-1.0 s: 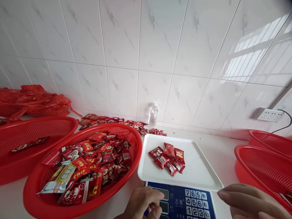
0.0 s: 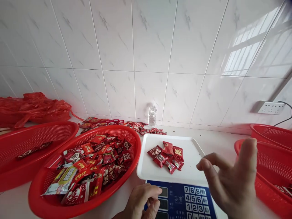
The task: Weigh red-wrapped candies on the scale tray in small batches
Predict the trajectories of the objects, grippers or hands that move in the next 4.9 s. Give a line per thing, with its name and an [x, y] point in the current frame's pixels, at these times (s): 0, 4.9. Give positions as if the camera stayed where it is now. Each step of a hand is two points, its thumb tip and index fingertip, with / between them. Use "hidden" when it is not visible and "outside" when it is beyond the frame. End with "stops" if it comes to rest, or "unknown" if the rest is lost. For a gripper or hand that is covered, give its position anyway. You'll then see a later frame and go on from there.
right hand: [202, 171]/[250, 154] [162, 153]/[161, 149]

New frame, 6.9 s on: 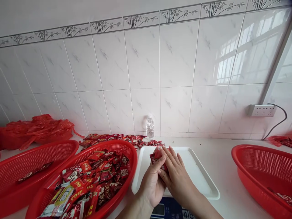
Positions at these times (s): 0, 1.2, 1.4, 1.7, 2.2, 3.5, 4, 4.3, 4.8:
bunch of red-wrapped candies: [158, 159] [173, 152] [173, 153] [171, 162] [170, 155] [86, 138] [53, 160] hidden hidden
left hand: [162, 154]/[164, 149] [180, 154]/[176, 147] [178, 157]/[176, 149] [174, 167]/[174, 158] [175, 157]/[174, 152] [90, 144]/[90, 137] [64, 161]/[59, 155] [91, 150]/[89, 150] [131, 189]/[131, 171]
right hand: [158, 168]/[158, 149] [185, 151]/[182, 138] [185, 152]/[182, 140] [182, 159]/[181, 145] [189, 150]/[189, 139] unknown

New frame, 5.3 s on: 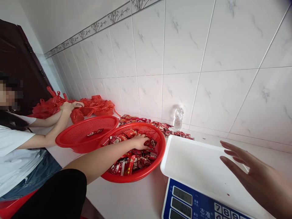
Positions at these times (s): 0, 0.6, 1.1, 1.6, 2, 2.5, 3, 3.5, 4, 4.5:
bunch of red-wrapped candies: [150, 144] [152, 145] [170, 128] [199, 166] [199, 163] [197, 161] stops
orange-red wrapped candy: hidden hidden hidden hidden hidden hidden [151, 139] [180, 160] [183, 158] [183, 158]
left hand: [150, 150]/[149, 143] [150, 151]/[154, 147] [177, 131]/[177, 128] [200, 165]/[202, 152] [188, 165]/[193, 155] [160, 138]/[161, 137] [153, 144]/[152, 143] [185, 163]/[186, 160] [182, 172]/[189, 166] [180, 170]/[187, 167]
right hand: [223, 157]/[222, 144] [222, 157]/[220, 145] [220, 157]/[218, 143] [222, 160]/[216, 144] [219, 181]/[201, 157] [217, 167]/[207, 152] [216, 168]/[206, 152] [209, 175]/[196, 156] [214, 152]/[206, 146] [214, 164]/[205, 153]

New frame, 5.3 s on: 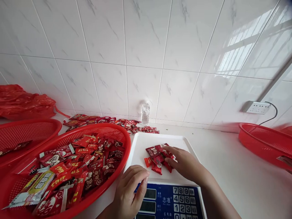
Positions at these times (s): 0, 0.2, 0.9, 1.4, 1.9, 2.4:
dark red candy packets: hidden [154, 150] [151, 149] [203, 136] hidden hidden
left hand: [143, 179]/[150, 175] [143, 178]/[149, 175] [140, 191]/[146, 191] [139, 183]/[144, 181] [138, 182]/[140, 174] [136, 179]/[137, 169]
right hand: [167, 157]/[161, 147] [165, 156]/[161, 147] [152, 153]/[153, 149] [211, 137]/[211, 140] unknown

